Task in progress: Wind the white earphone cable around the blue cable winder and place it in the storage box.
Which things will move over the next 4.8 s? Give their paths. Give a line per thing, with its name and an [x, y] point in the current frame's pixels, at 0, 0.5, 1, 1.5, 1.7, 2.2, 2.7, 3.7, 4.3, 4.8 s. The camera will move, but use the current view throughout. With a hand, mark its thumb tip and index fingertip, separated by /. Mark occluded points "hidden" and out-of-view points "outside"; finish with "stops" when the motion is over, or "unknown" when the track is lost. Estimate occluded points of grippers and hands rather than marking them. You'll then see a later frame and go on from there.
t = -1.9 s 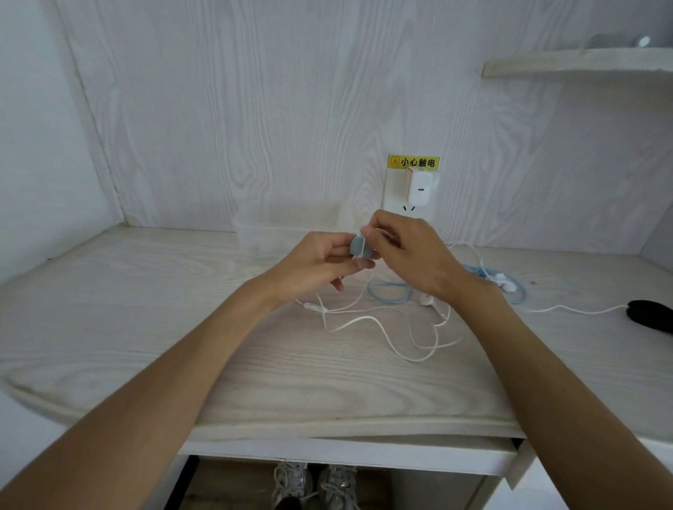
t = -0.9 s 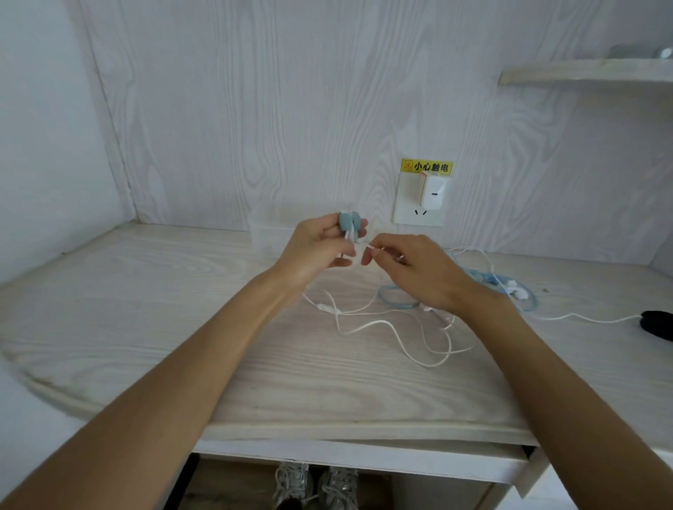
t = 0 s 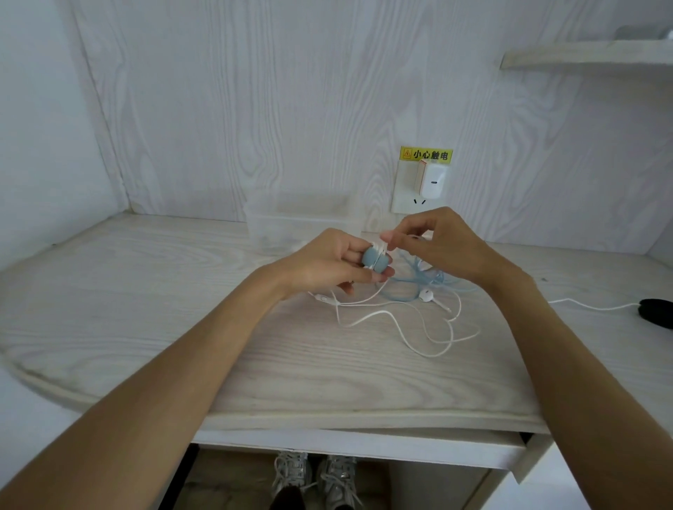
small blue cable winder: [375, 260] [356, 226] [364, 237] [362, 212] [363, 215] [365, 219] [358, 218] [376, 226] [361, 235] [374, 210]
coiled white earphones: [380, 253] [353, 240] [355, 251] [365, 231] [364, 233] [367, 237] [358, 236] [373, 243] [362, 247] [379, 224]
left hand: [383, 276]/[393, 261] [355, 238]/[373, 229] [357, 249]/[380, 244] [365, 226]/[379, 218] [355, 211]/[380, 213] [361, 209]/[386, 215] [352, 197]/[376, 217] [372, 213]/[391, 227] [364, 205]/[371, 230] [380, 220]/[391, 233]
right hand: [380, 233]/[386, 248] [430, 191]/[404, 231] [412, 188]/[384, 200] [365, 237]/[354, 259] [371, 239]/[358, 255] [372, 218]/[366, 235] [370, 229]/[363, 234] [392, 227]/[370, 229] [372, 240]/[361, 238] [385, 222]/[370, 230]

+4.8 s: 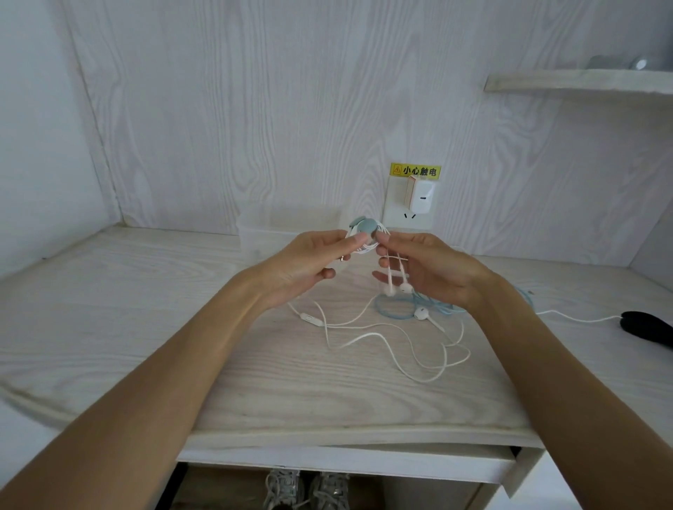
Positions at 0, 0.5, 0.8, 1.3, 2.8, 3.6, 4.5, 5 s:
small blue cable winder: [365, 226] [343, 218] [357, 223] [362, 250] [363, 244] [369, 236] [363, 254] [363, 259]
coiled white earphones: [370, 240] [339, 230] [352, 236] [357, 257] [352, 247] [357, 242] [359, 260] [359, 269]
left hand: [370, 237]/[382, 248] [345, 214]/[352, 225] [369, 239]/[366, 262] [363, 258]/[363, 278] [347, 230]/[355, 252] [344, 213]/[364, 237] [366, 245]/[381, 245] [361, 260]/[381, 253]
right hand: [376, 238]/[361, 245] [364, 246]/[349, 259] [354, 257]/[348, 279] [362, 268]/[362, 288] [372, 240]/[365, 228] [376, 239]/[371, 226] [367, 258]/[363, 240] [370, 252]/[366, 246]

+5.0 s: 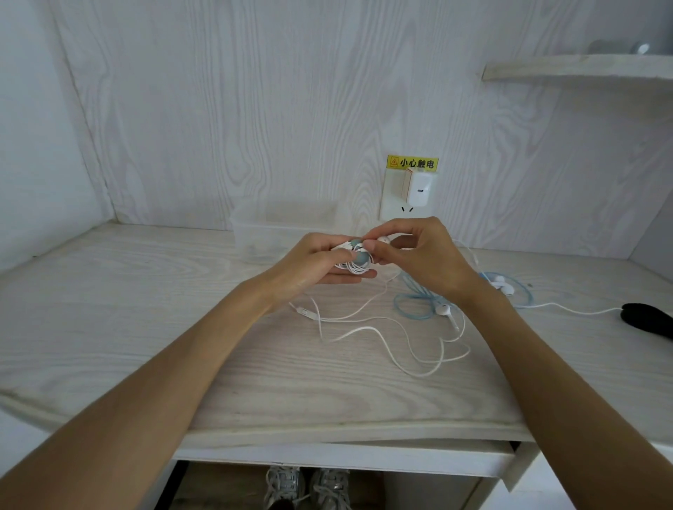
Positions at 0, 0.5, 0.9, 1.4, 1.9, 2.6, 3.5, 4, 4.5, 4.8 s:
small blue cable winder: [360, 253] [360, 248] [353, 229] [363, 235] [347, 224] [339, 196] [299, 228] [316, 210] [350, 178] [316, 148]
coiled white earphones: [355, 263] [354, 256] [348, 232] [363, 243] [345, 232] [333, 205] [297, 208] [308, 203] [343, 174] [310, 143]
clear plastic storage box: [279, 228] [279, 228] [279, 228] [279, 228] [279, 228] [279, 228] [279, 228] [279, 228] [294, 227] [304, 224]
left hand: [357, 254]/[377, 247] [357, 241]/[378, 241] [347, 232]/[359, 220] [358, 243]/[373, 226] [340, 225]/[358, 215] [328, 187]/[331, 181] [295, 223]/[304, 218] [314, 193]/[308, 181] [248, 218]/[268, 202] [247, 228]/[252, 209]
right hand: [366, 245]/[362, 240] [368, 240]/[362, 233] [370, 229]/[366, 218] [385, 241]/[378, 228] [396, 202]/[383, 217] [344, 199]/[330, 206] [325, 218]/[317, 204] [322, 196]/[307, 202] [359, 170]/[348, 172] [324, 139]/[318, 142]

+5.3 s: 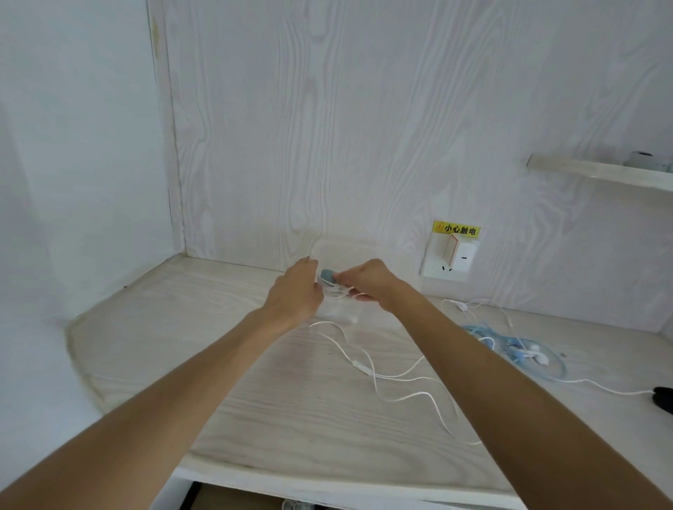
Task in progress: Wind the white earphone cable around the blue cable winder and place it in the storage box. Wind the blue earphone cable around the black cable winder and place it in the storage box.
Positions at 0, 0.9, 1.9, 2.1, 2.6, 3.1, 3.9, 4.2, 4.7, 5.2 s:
clear plastic storage box: [355, 276] [346, 290] [422, 316] stops
blue earphones: [500, 345] [500, 345] [500, 345] [500, 345] [486, 346] [516, 352] [449, 352] [397, 351] [471, 331] [491, 343]
left hand: [309, 280]/[312, 264] [307, 264]/[309, 266] [349, 317]/[369, 304] [431, 319]/[442, 314] [419, 359]/[417, 352] [537, 325]/[524, 315] [418, 330]/[410, 338] [397, 364]/[382, 339] [370, 258]/[376, 254] [446, 246]/[459, 244]
right hand: [333, 279]/[341, 284] [357, 259]/[344, 259] [540, 388]/[520, 392] [533, 349]/[517, 344] [526, 374]/[519, 376] [533, 276]/[530, 286] [485, 335]/[471, 336] [421, 348]/[398, 335] [499, 349]/[497, 351] [429, 306]/[415, 302]

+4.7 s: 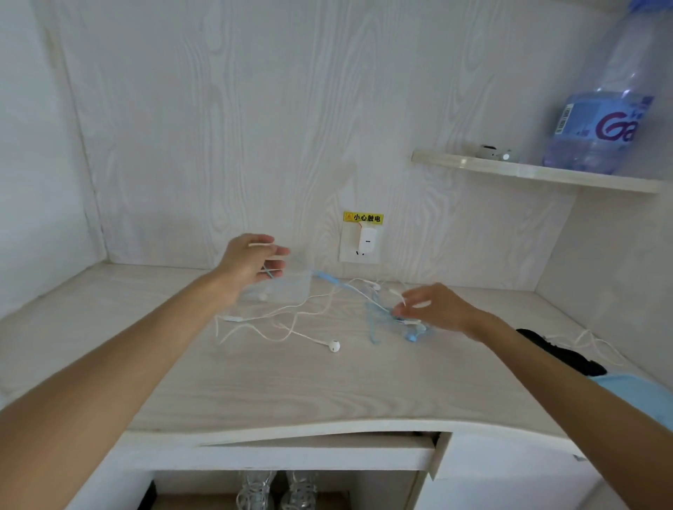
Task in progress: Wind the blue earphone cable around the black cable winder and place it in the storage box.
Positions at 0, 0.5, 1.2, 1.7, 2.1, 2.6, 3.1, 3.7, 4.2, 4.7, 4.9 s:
blue earphones: [363, 300] [365, 304] [371, 278] [352, 243] [381, 298] [399, 317] [376, 337] [398, 321] [382, 326] [402, 326] [400, 330]
left hand: [275, 246]/[280, 242] [326, 229]/[336, 226] [286, 217]/[272, 233] [283, 252]/[272, 251] [336, 292]/[351, 276] [344, 331]/[338, 331] [369, 320]/[364, 324] [302, 295]/[292, 308] [257, 251]/[257, 260] [417, 265]/[406, 308] [417, 274]/[409, 305]
right hand: [390, 313]/[391, 316] [319, 280]/[311, 279] [378, 219]/[373, 220] [435, 224]/[431, 255] [413, 244]/[417, 251] [467, 231]/[478, 226] [389, 297]/[381, 287] [430, 259]/[421, 273] [454, 287]/[449, 300] [399, 271]/[403, 286] [412, 272]/[404, 294]

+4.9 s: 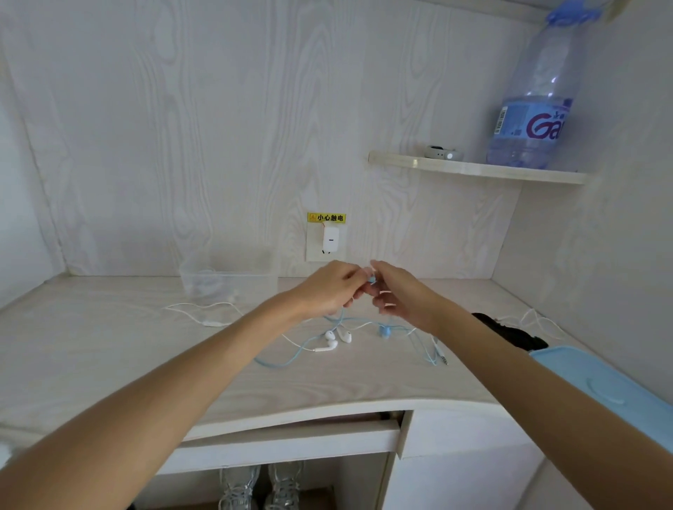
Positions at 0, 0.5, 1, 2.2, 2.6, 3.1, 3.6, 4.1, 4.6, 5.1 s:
blue earphones: [363, 321] [368, 323] [344, 318] [336, 311] [310, 306] [321, 312] [313, 315] [316, 314] [307, 320] [295, 323]
black cable winder: [503, 329] [482, 312] [357, 253] [266, 253] [265, 255] [284, 269] [278, 275] [272, 277] [259, 268] [217, 249]
left hand: [370, 266]/[365, 295] [355, 273]/[356, 282] [313, 269]/[321, 272] [283, 266]/[279, 259] [282, 258]/[274, 259] [289, 265]/[292, 255] [296, 274]/[295, 254] [293, 274]/[292, 262] [277, 253]/[276, 249] [223, 227]/[220, 229]
right hand: [369, 266]/[362, 286] [472, 310]/[480, 302] [344, 236]/[330, 244] [319, 243]/[311, 244] [301, 247]/[295, 251] [310, 256]/[304, 256] [303, 259]/[296, 265] [300, 264]/[297, 280] [291, 284]/[277, 282] [316, 302]/[318, 287]

